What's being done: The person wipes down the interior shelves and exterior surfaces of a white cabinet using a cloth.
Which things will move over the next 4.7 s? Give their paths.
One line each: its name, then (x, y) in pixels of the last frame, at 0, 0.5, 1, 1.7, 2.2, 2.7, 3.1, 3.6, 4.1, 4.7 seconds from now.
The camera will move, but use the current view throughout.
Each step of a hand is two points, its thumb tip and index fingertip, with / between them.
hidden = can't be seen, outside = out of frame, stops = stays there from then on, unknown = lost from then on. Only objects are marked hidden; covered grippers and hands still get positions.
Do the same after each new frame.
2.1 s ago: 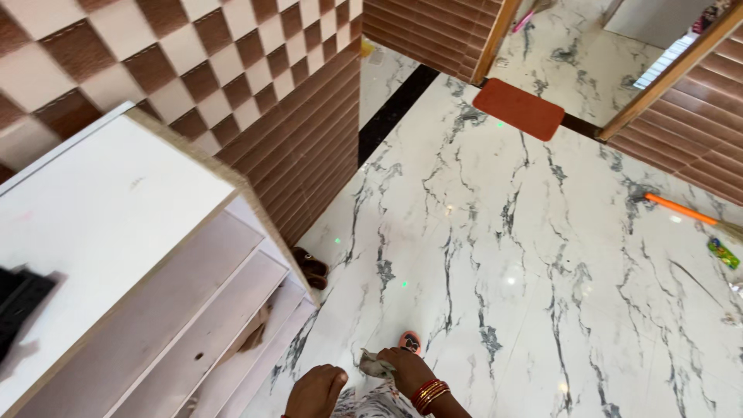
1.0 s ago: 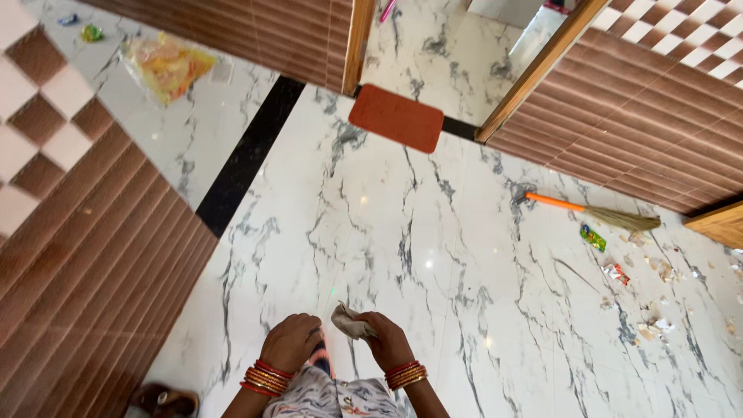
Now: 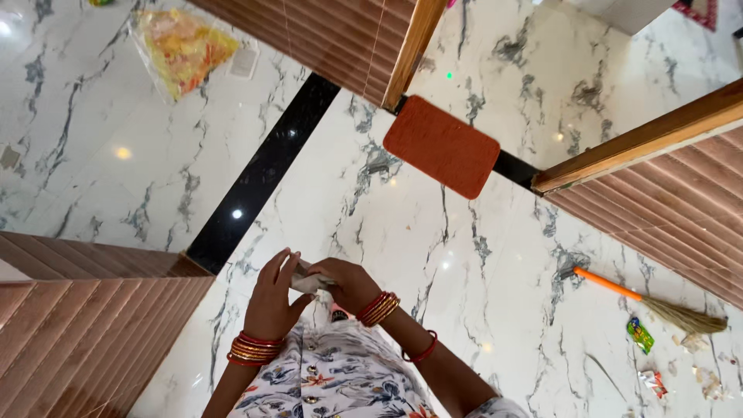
grey cleaning cloth: (309, 280) (234, 172) (129, 65) outside outside outside outside outside outside outside
left hand: (311, 300)/(295, 257) (250, 195)/(233, 159) (125, 59)/(119, 64) outside outside outside outside outside outside outside
right hand: (321, 288)/(308, 274) (242, 169)/(225, 154) (126, 63)/(141, 59) outside outside outside outside outside outside outside

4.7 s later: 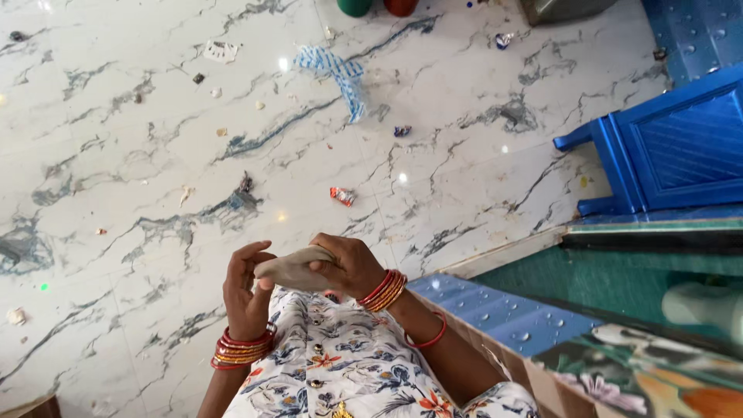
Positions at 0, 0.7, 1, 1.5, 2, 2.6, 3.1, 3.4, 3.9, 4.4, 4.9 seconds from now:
grey cleaning cloth: (296, 271) outside outside outside outside outside outside outside outside outside outside
left hand: (270, 279)/(267, 248) outside outside outside outside outside outside outside outside outside outside
right hand: (309, 266)/(315, 257) outside outside outside outside outside outside outside outside outside outside

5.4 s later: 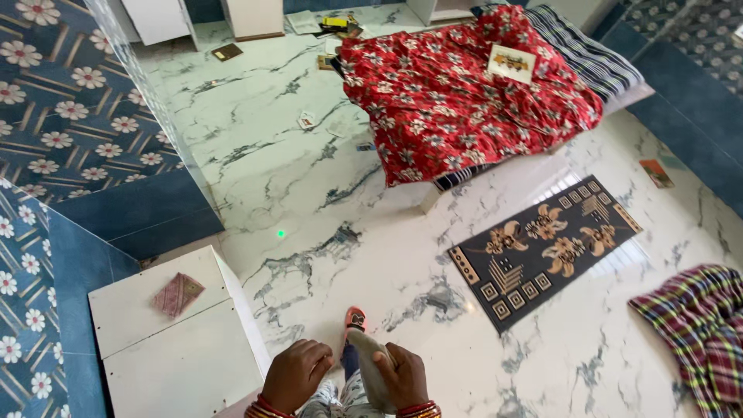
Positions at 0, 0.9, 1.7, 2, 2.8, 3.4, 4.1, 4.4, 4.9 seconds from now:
grey cleaning cloth: (369, 363) (319, 122) (274, 8) outside outside outside outside outside outside
left hand: (332, 357)/(327, 356) (299, 146)/(295, 148) (261, 17)/(259, 24) outside outside outside outside outside outside
right hand: (376, 350)/(392, 365) (319, 114)/(338, 122) (272, 2)/(287, 13) outside outside outside outside outside outside

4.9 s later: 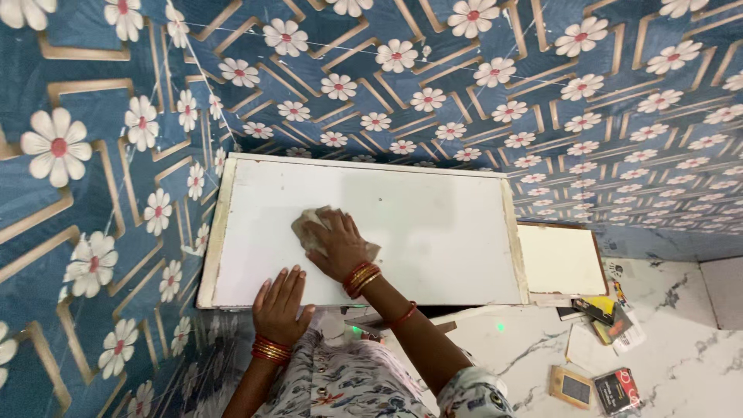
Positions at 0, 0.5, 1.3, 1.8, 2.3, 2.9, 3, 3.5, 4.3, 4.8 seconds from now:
grey cleaning cloth: (322, 231) (446, 179) (480, 235) (361, 170) (242, 168) (226, 282) (225, 281) (401, 193) (278, 241) (265, 272)
left hand: (311, 302)/(301, 273) (312, 297)/(300, 272) (304, 273)/(293, 264) (303, 275)/(295, 264) (303, 280)/(293, 266) (281, 329)/(273, 306) (266, 326)/(257, 305) (260, 315)/(222, 288) (260, 320)/(220, 288) (268, 322)/(245, 288)
right hand: (309, 255)/(308, 222) (438, 187)/(441, 165) (473, 253)/(480, 225) (359, 187)/(357, 162) (252, 188)/(229, 162) (237, 308)/(206, 303) (242, 307)/(212, 296) (392, 205)/(394, 179) (281, 272)/(268, 236) (280, 301)/(249, 282)

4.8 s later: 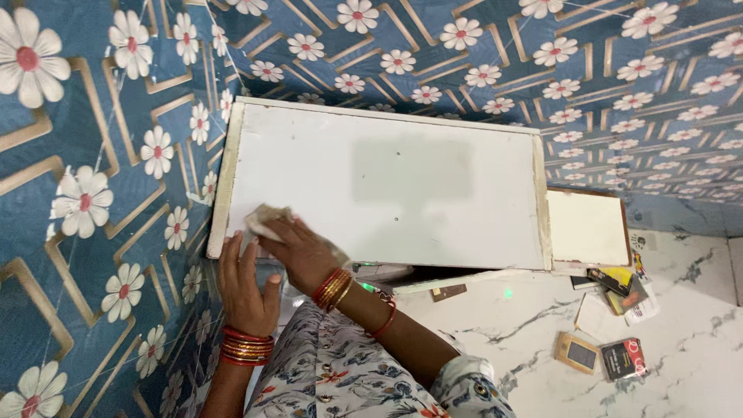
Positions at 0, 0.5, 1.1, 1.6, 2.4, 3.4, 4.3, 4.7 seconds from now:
grey cleaning cloth: (274, 224) (539, 229) (465, 185) (520, 131) (513, 243) (393, 157) (415, 192) (364, 112)
left hand: (277, 274)/(254, 239) (387, 276)/(380, 239) (408, 266)/(393, 223) (411, 267)/(393, 228) (412, 267)/(390, 229) (401, 267)/(396, 232) (305, 250)/(292, 222) (302, 249)/(293, 220)
right hand: (290, 253)/(258, 233) (521, 249)/(528, 220) (472, 214)/(459, 185) (526, 154)/(517, 135) (522, 264)/(510, 247) (401, 188)/(386, 159) (417, 220)/(407, 184) (358, 138)/(354, 109)

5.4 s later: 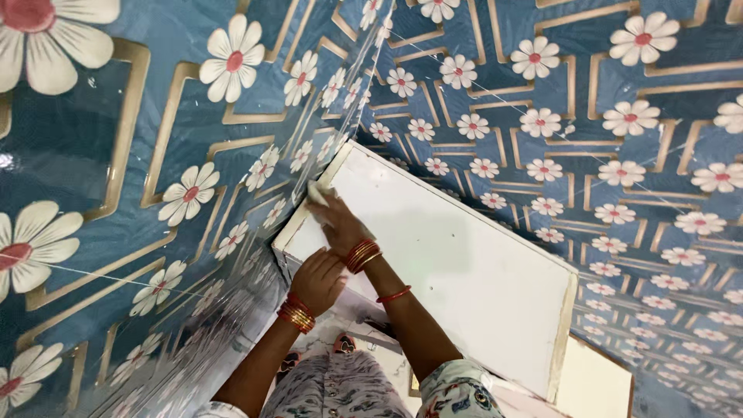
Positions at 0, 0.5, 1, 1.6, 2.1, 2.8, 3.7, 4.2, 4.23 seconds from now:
grey cleaning cloth: (319, 195) (361, 215) (495, 315) (295, 244) (384, 307) (515, 393) outside outside outside
white cabinet door with metal handle: (389, 346) (389, 346) (389, 346) (389, 346) (389, 346) (389, 346) (424, 338) stops
left hand: (341, 279)/(341, 259) (315, 299)/(307, 268) (309, 292)/(303, 256) (295, 298)/(287, 258) (335, 307)/(331, 271) (346, 321)/(345, 271) (412, 333)/(423, 311) stops
right hand: (326, 226)/(307, 203) (369, 244)/(357, 223) (476, 329)/(488, 305) (286, 268)/(284, 240) (385, 333)/(377, 316) (504, 416)/(509, 393) outside outside outside

